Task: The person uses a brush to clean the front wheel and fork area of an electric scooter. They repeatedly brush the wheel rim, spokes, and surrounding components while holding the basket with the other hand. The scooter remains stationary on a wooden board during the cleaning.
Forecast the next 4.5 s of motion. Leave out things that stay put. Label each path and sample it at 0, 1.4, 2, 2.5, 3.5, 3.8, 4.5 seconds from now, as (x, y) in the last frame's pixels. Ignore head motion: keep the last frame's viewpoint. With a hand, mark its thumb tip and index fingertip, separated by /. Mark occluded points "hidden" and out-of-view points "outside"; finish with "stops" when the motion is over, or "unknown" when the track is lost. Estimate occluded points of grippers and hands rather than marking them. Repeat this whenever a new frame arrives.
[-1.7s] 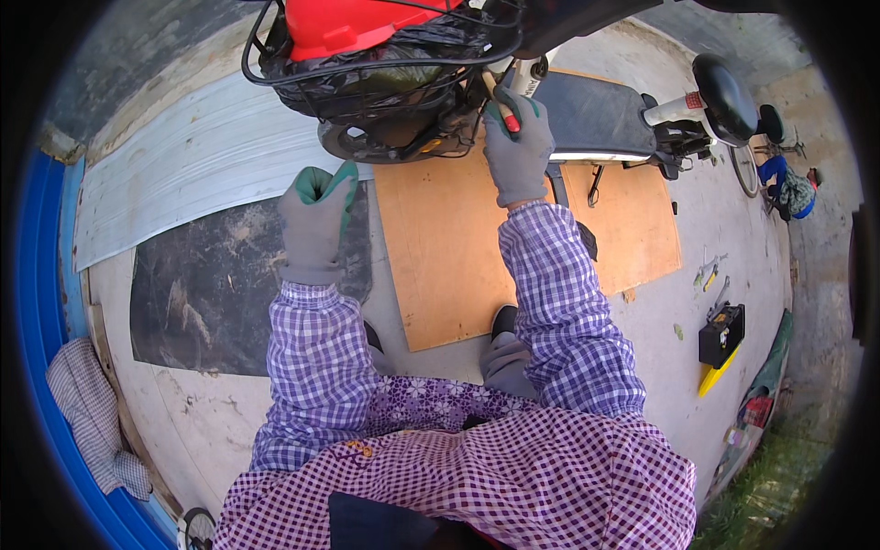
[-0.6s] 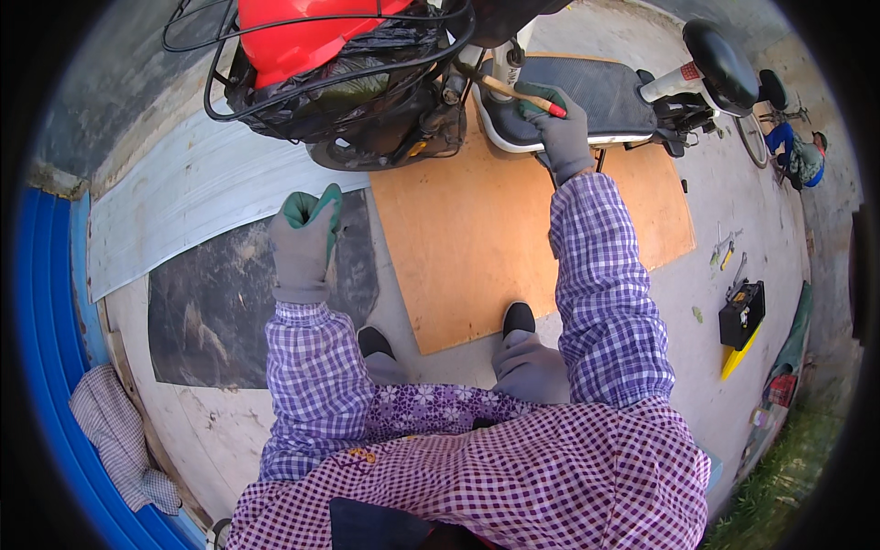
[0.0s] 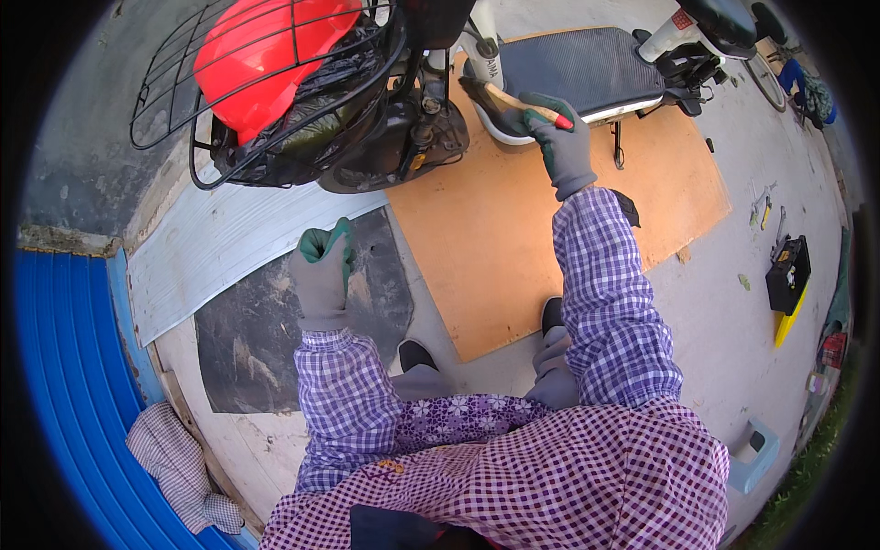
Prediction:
wooden paintbrush with red-tipped handle: (512, 103) (487, 94) (491, 85) (486, 84) (467, 99) (472, 83) (477, 70)
left hand: (344, 224)/(339, 248) (363, 252)/(357, 263) (364, 251)/(357, 262) (363, 252)/(357, 261) (361, 251)/(355, 263) (362, 251)/(356, 263) (373, 243)/(364, 257)
right hand: (527, 117)/(526, 97) (501, 108)/(501, 90) (505, 100)/(504, 83) (500, 94)/(497, 82) (482, 111)/(482, 93) (482, 98)/(485, 78) (495, 85)/(491, 62)

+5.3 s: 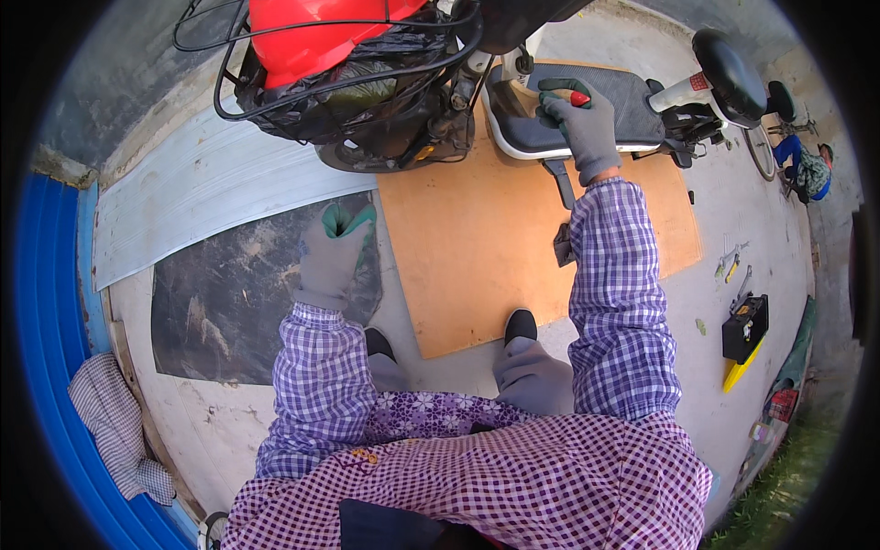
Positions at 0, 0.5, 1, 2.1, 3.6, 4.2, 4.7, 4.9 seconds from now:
wooden paintbrush with red-tipped handle: (535, 99) (501, 81) (485, 78) (487, 90) (493, 83) (503, 85) (479, 77) (475, 77)
left hand: (366, 222)/(355, 234) (369, 212)/(348, 235) (365, 203)/(344, 231) (372, 198)/(352, 223) (371, 191)/(354, 215) (359, 198)/(353, 213) stops
right hand: (545, 99)/(544, 88) (499, 73)/(500, 68) (488, 71)/(497, 66) (494, 79)/(499, 79) (502, 63)/(507, 72) (496, 80)/(500, 85) (472, 73)/(483, 65) (470, 81)/(482, 74)

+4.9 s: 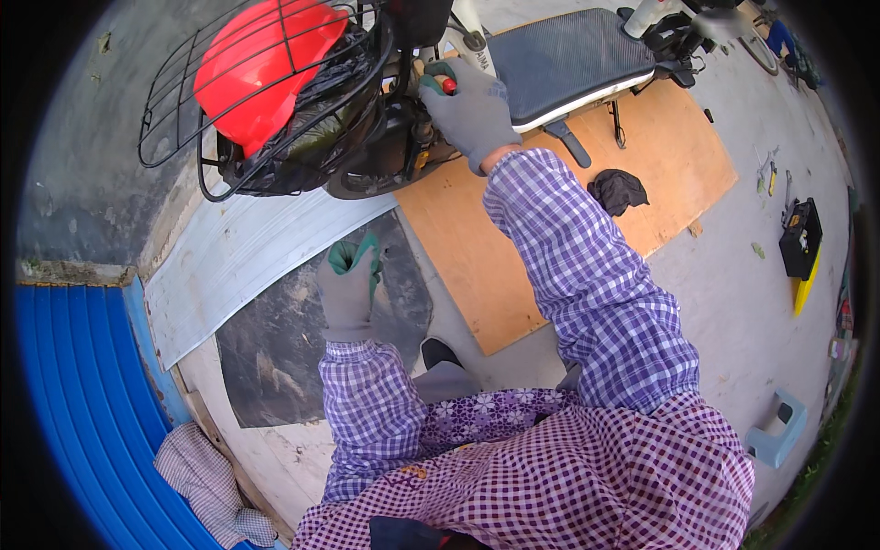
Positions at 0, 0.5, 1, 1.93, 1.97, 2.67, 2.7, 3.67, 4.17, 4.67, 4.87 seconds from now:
wooden paintbrush with red-tipped handle: (430, 80) (440, 93) (420, 67) (417, 76) (417, 76) (426, 63) (429, 59) (415, 81) (467, 77) (462, 79) (444, 70)
left hand: (370, 243)/(369, 255) (377, 247)/(373, 258) (378, 247)/(375, 258) (381, 249)/(380, 257) (382, 248)/(380, 256) (387, 249)/(384, 260) (386, 249)/(383, 260) (392, 256)/(387, 267) (390, 266)/(387, 273) (399, 267)/(388, 282) (400, 268)/(391, 280)
right hand: (426, 86)/(438, 73) (446, 106)/(452, 84) (417, 84)/(430, 56) (415, 98)/(426, 71) (415, 100)/(426, 72) (431, 104)/(443, 65) (434, 105)/(446, 66) (430, 107)/(433, 78) (488, 88)/(483, 73) (497, 82)/(486, 72) (482, 72)/(471, 63)

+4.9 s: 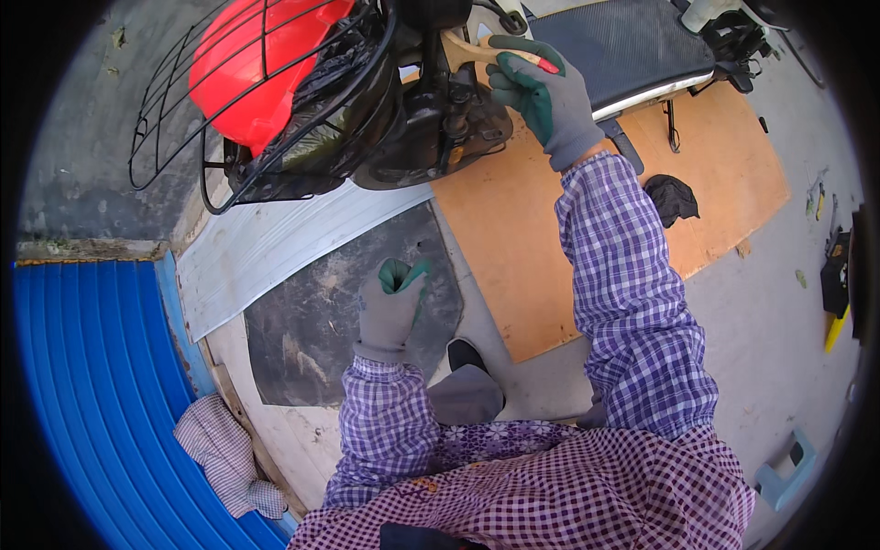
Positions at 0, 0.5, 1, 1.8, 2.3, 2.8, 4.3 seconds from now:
wooden paintbrush with red-tipped handle: (474, 52) (473, 52) (476, 54) (451, 65) (442, 54) (497, 79) (434, 20)
left hand: (422, 272)/(411, 283) (422, 277)/(416, 286) (424, 280)/(419, 288) (422, 275)/(416, 282) (351, 245)/(332, 225) (246, 178)/(225, 166) (275, 185)/(258, 169)
right hand: (520, 55)/(507, 44) (513, 62)/(502, 50) (521, 59)/(510, 46) (467, 82)/(468, 53) (442, 58)/(449, 39) (510, 92)/(507, 68) (424, 22)/(434, 14)

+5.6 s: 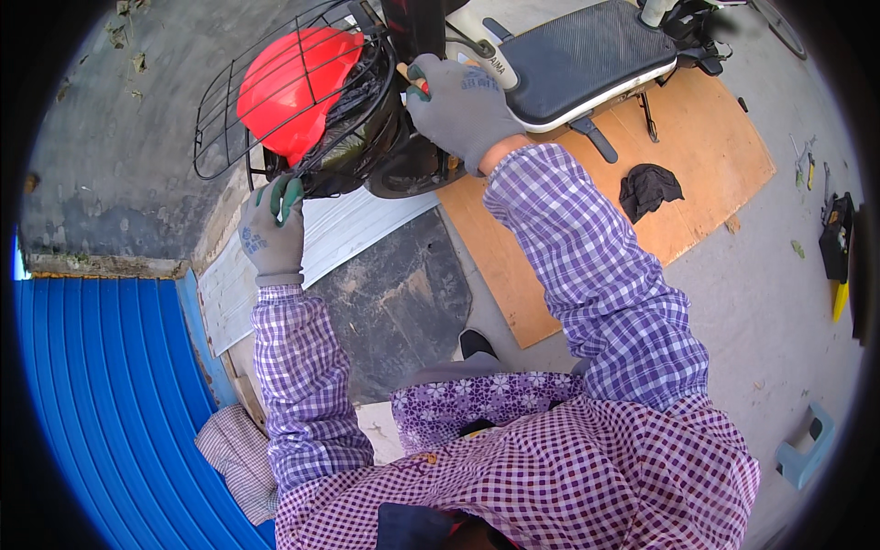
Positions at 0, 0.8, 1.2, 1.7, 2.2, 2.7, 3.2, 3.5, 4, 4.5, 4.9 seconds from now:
wooden paintbrush with red-tipped handle: (406, 73) (411, 73) (416, 78) (440, 108) (415, 79) (426, 98) (425, 116) (433, 105) (433, 101) stops
left hand: (298, 186)/(286, 178) (301, 185)/(290, 178) (299, 186)/(288, 177) (299, 188)/(288, 179) (296, 186)/(286, 178) (291, 187)/(281, 177) (293, 186)/(282, 175) (292, 186)/(281, 176) (288, 188)/(278, 181) (286, 190)/(273, 184) (279, 192)/(269, 184)
right hand: (417, 92)/(423, 76) (419, 77)/(430, 63) (435, 103)/(437, 82) (451, 120)/(455, 101) (427, 109)/(427, 83) (437, 131)/(438, 107) (439, 147)/(440, 123) (450, 128)/(447, 103) (458, 132)/(452, 104) (453, 137)/(446, 112) (446, 123)/(443, 100)

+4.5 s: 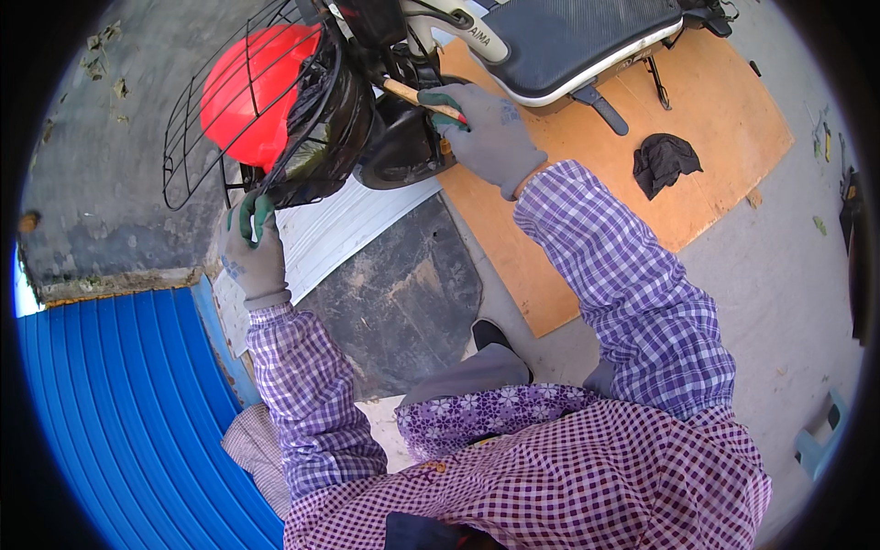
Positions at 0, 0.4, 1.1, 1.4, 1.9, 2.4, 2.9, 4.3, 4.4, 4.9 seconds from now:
wooden paintbrush with red-tipped handle: (408, 94) (405, 88) (387, 75) (397, 81) (387, 79) (385, 77) (401, 81) (455, 48) (445, 49) (421, 49)
left hand: (268, 201)/(255, 196) (261, 204)/(251, 197) (251, 209)/(243, 201) (258, 209)/(249, 203) (271, 196)/(261, 192) (278, 188)/(266, 182) (285, 187)/(271, 181) (273, 198)/(257, 189) stops
right hand: (439, 123)/(428, 96) (429, 109)/(423, 83) (413, 102)/(407, 81) (426, 94)/(418, 77) (412, 104)/(409, 81) (402, 98)/(403, 79) (423, 92)/(425, 76) (487, 36)/(476, 32) (475, 36)/(462, 26) (448, 55)/(440, 42)

